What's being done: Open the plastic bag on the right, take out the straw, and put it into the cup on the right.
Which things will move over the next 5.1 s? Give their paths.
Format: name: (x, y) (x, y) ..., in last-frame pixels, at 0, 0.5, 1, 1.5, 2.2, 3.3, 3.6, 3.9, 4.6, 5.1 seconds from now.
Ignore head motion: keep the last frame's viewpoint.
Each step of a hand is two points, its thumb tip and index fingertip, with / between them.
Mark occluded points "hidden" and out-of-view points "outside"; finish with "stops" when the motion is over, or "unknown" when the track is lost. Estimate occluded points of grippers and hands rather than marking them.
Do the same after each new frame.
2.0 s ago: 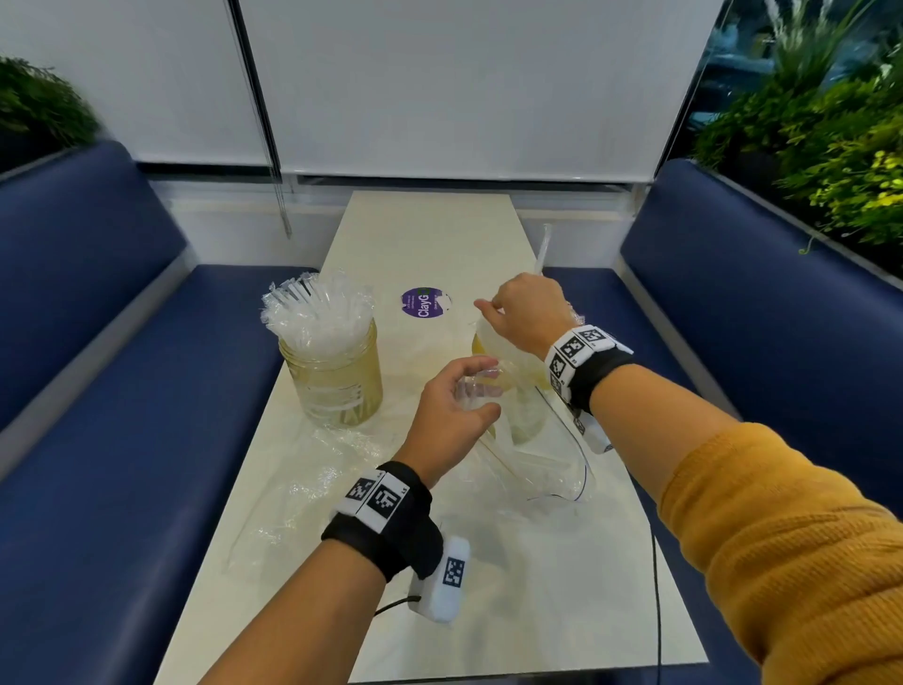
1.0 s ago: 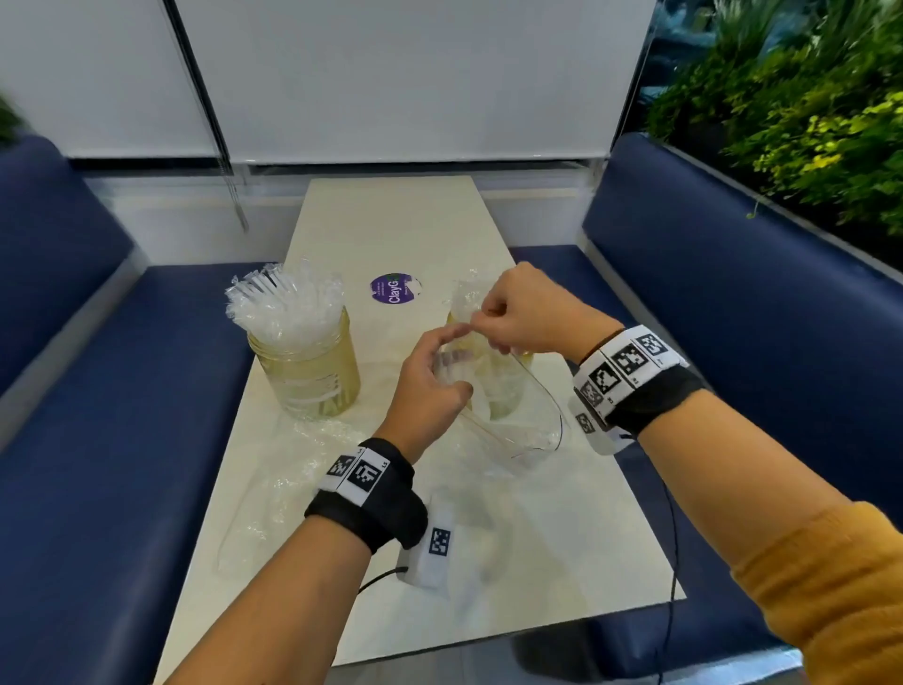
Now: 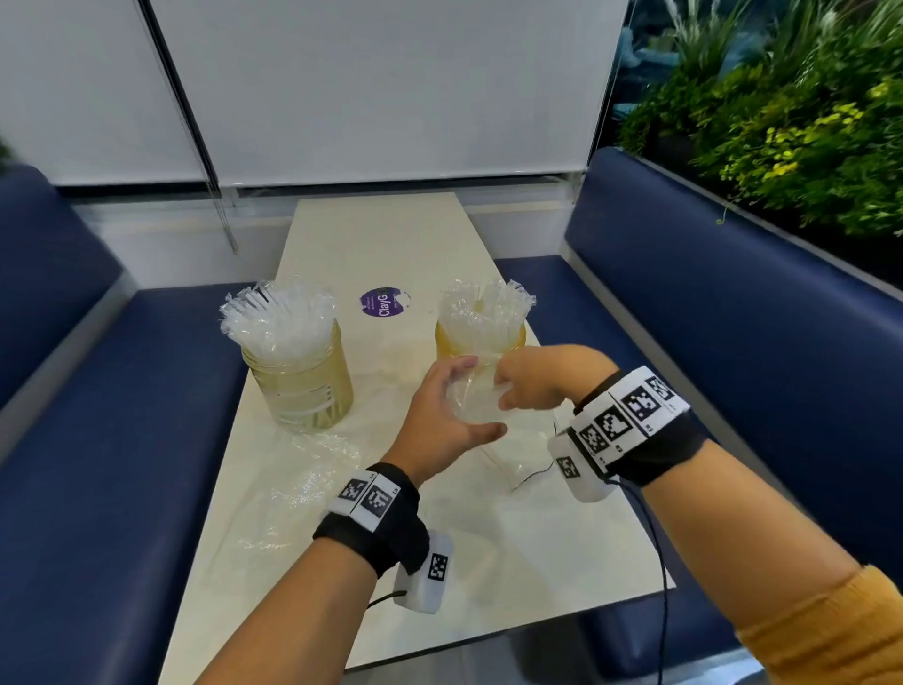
clear plastic zip bag: (505, 431) (494, 431) (512, 429) (493, 425) (496, 422) (508, 405) (505, 410) (498, 454) (471, 465) (471, 465)
bunch of wrapped clear straws: (477, 391) (449, 327) (504, 159) (491, 262) hidden hidden hidden hidden hidden hidden
bunch of wrapped clear straws: hidden hidden hidden hidden hidden hidden hidden (487, 408) (455, 282) (470, 170)
left hand: (506, 428)/(477, 363) (468, 358)/(466, 337) (490, 394)/(475, 366) (467, 390)/(452, 359) (470, 382)/(458, 354) (481, 415)/(493, 341) (486, 419)/(493, 355) (486, 436)/(494, 375) (493, 302)/(474, 290) (497, 178)/(488, 171)
right hand: (498, 398)/(499, 384) (397, 347)/(423, 342) (476, 109)/(478, 136) (469, 246)/(464, 254) (455, 284)/(464, 281) (473, 495)/(479, 440) (491, 470)/(489, 451) (529, 422)/(507, 406) (496, 348)/(490, 314) (480, 325)/(544, 269)

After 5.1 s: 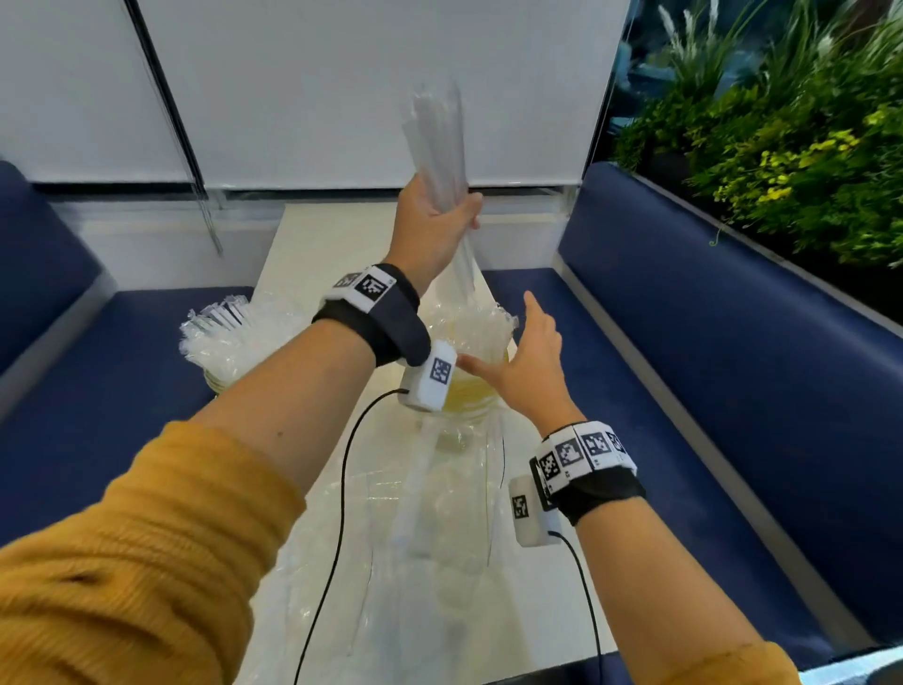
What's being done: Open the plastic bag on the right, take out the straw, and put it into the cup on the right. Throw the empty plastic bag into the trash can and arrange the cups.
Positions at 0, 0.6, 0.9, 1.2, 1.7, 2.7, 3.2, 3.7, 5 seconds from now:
clear plastic zip bag: (444, 508) (444, 508) (444, 508) (444, 508) (444, 508) (444, 508) (421, 500) (298, 457) (253, 581)
clear plastic zip bag: (327, 565) (327, 565) (327, 565) (327, 565) (327, 565) (327, 565) (327, 565) (327, 565) (247, 610)
bunch of wrapped clear straws: (447, 191) (449, 278) hidden hidden hidden hidden hidden hidden hidden
left hand: (476, 200)/(466, 193) (482, 294)/(471, 293) (489, 288)/(486, 282) (465, 314)/(458, 282) (417, 312)/(421, 282) (352, 349)/(349, 355) (334, 399)/(317, 394) (132, 420)/(159, 429) (144, 585)/(136, 596)
right hand: (456, 354)/(527, 295) (460, 335)/(525, 292) (428, 220)/(433, 200) (438, 252)/(438, 254) (445, 293)/(446, 270) (491, 325)/(536, 376) (488, 411)/(469, 442) (425, 391)/(419, 425) (322, 584)/(341, 565)

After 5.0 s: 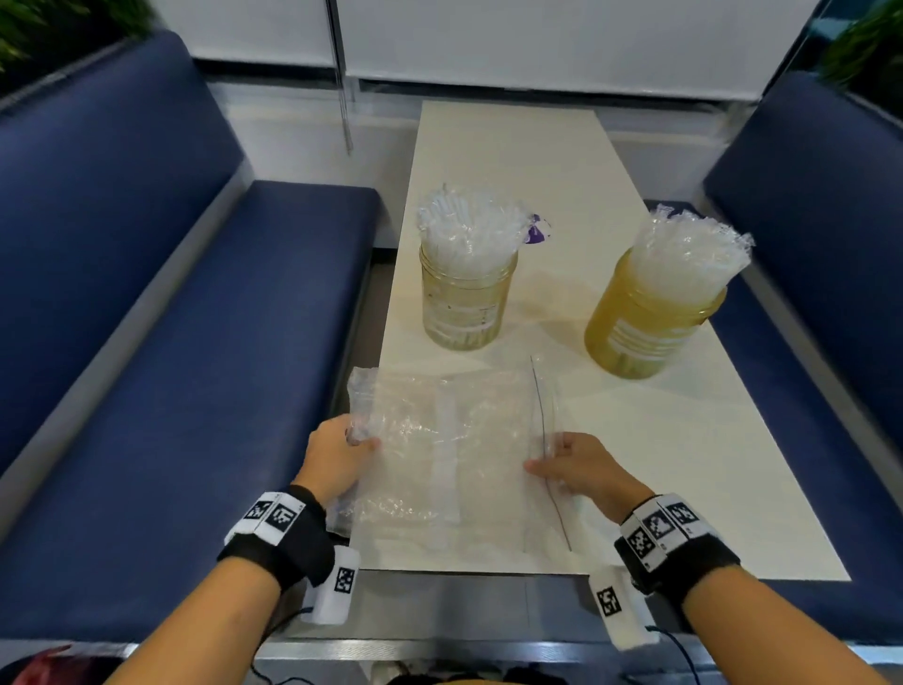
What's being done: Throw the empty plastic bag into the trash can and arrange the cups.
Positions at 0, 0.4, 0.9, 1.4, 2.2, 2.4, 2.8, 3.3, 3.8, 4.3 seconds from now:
clear plastic zip bag: (454, 452) (474, 408) (505, 434) hidden hidden hidden hidden hidden hidden hidden
clear plastic zip bag: (454, 473) (473, 422) (504, 439) hidden hidden hidden hidden hidden hidden hidden
pale yellowish cup of straws: (466, 290) (466, 290) (466, 290) (466, 290) (466, 290) (466, 290) (466, 290) (466, 290) (469, 291) (499, 284)
amber yellow cup of straws: (655, 311) (655, 311) (655, 311) (655, 311) (655, 311) (655, 311) (655, 311) (655, 311) (651, 312) (585, 291)
left hand: (376, 436)/(369, 443) (372, 389)/(394, 354) (406, 407)/(414, 389) unknown
right hand: (526, 466)/(533, 454) (562, 438)/(555, 397) (608, 435)/(608, 442) unknown

